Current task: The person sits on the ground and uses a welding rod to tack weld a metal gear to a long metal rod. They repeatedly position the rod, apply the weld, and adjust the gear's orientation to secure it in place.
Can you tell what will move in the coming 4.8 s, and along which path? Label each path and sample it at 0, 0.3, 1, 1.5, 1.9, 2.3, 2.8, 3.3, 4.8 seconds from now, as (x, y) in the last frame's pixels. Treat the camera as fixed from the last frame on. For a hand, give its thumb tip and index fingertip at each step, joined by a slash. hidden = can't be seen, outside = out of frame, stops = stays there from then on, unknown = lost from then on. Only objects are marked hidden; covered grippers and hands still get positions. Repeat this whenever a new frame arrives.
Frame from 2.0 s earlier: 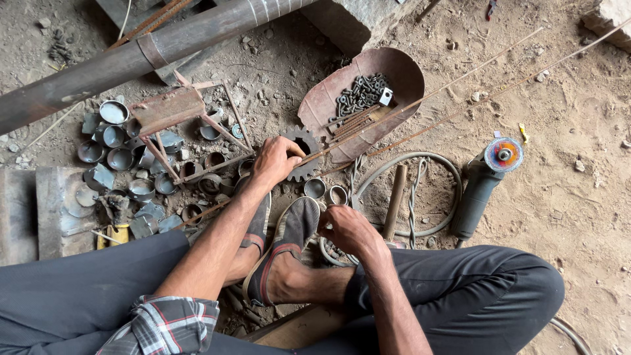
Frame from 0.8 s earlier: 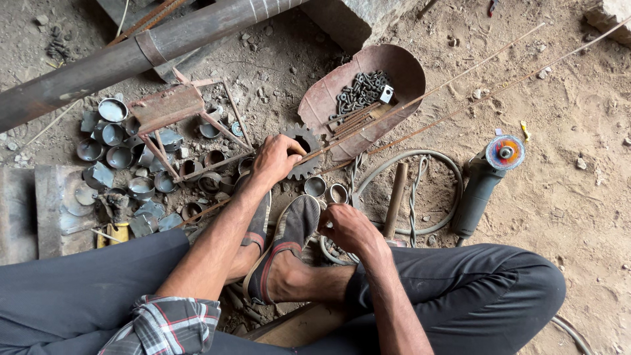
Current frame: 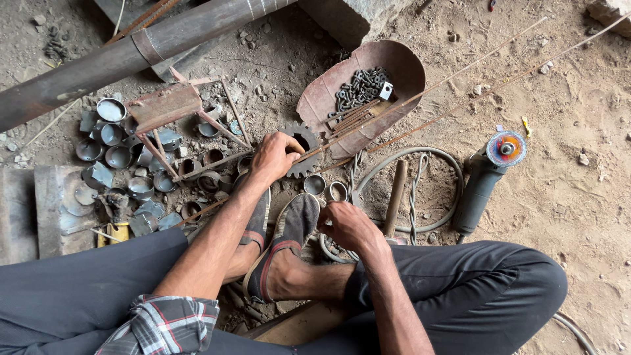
short rebar piece: (311, 152) (311, 151) (311, 151) (311, 152) (296, 145) (300, 143) (310, 140) (313, 138) (314, 137)
left hand: (298, 156)/(301, 151) (299, 156)/(302, 152) (299, 157)/(301, 152) (300, 157)/(301, 152) (299, 159)/(301, 151) (304, 159)/(301, 155) (309, 154)/(296, 142) (314, 158)/(299, 142) (317, 159)/(304, 142)
right hand: (321, 230)/(323, 224) (320, 230)/(326, 222) (319, 230)/(325, 223) (319, 230)/(326, 223) (320, 232)/(323, 226) (305, 195)/(305, 189) (291, 169)/(295, 168) (289, 170)/(293, 168) (285, 172)/(289, 171)

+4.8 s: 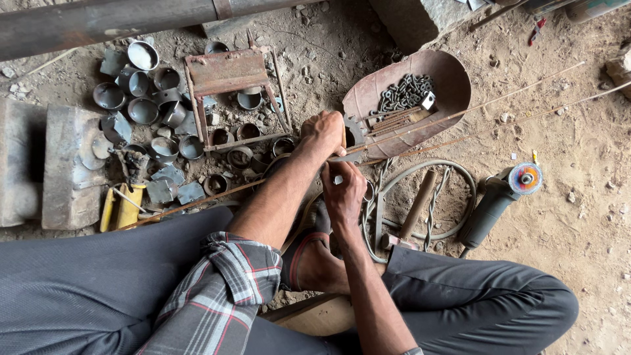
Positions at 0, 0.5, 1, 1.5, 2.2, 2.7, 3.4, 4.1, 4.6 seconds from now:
left hand: (341, 157)/(331, 137) (342, 156)/(331, 138) (343, 158)/(331, 136) (343, 157)/(333, 141) (344, 158)/(334, 139) (345, 157)/(334, 136) (340, 145)/(329, 137) (287, 141)/(292, 139) (291, 141)/(293, 134)
right hand: (324, 166)/(327, 165) (325, 165)/(328, 166) (325, 168)/(329, 169) (325, 167)/(329, 169) (325, 168)/(329, 168) (326, 168)/(330, 168) (339, 168)/(341, 160) (322, 150)/(323, 149) (325, 149)/(323, 148)

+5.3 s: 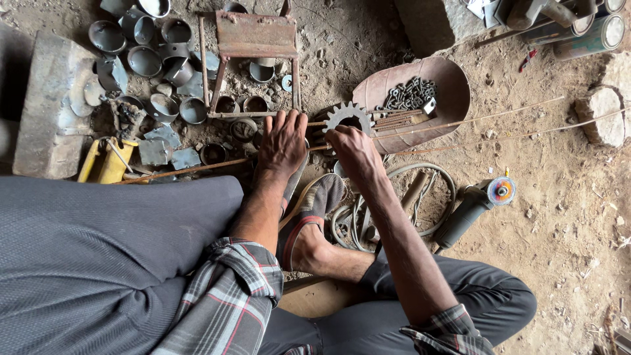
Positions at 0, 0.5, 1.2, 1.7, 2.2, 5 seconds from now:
long thin rusty rod: (377, 137) (376, 137) (358, 138) (342, 133) (339, 132) outside
left hand: (296, 126)/(300, 118) (295, 127)/(299, 118) (299, 131)/(295, 126) (298, 149)/(294, 143) (294, 142)/(292, 142) (331, 138)/(337, 120)
right hand: (336, 140)/(329, 139) (334, 141)/(329, 141) (352, 209)/(352, 207) (358, 203)/(355, 196) (351, 201)/(349, 198) unknown

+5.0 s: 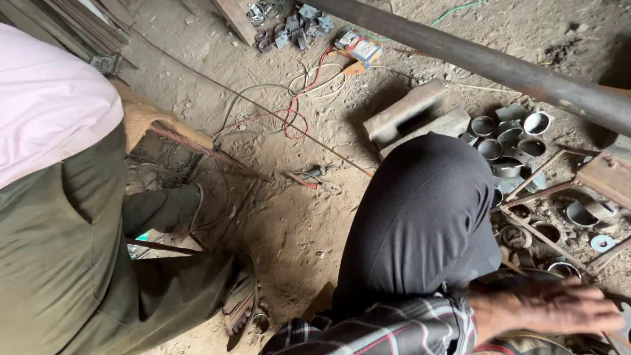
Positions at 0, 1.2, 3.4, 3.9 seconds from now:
long thin rusty rod: (330, 150) outside outside outside
left hand: (595, 337)/(621, 329) (565, 341)/(562, 330) unknown

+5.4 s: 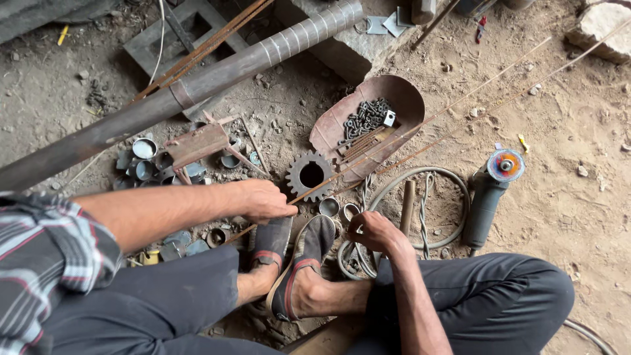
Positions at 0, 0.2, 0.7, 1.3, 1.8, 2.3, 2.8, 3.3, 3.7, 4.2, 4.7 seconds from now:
left hand: (267, 219)/(284, 210) (259, 226)/(278, 213) (257, 220)/(275, 209) (254, 221)/(271, 212) (246, 225)/(267, 213) stops

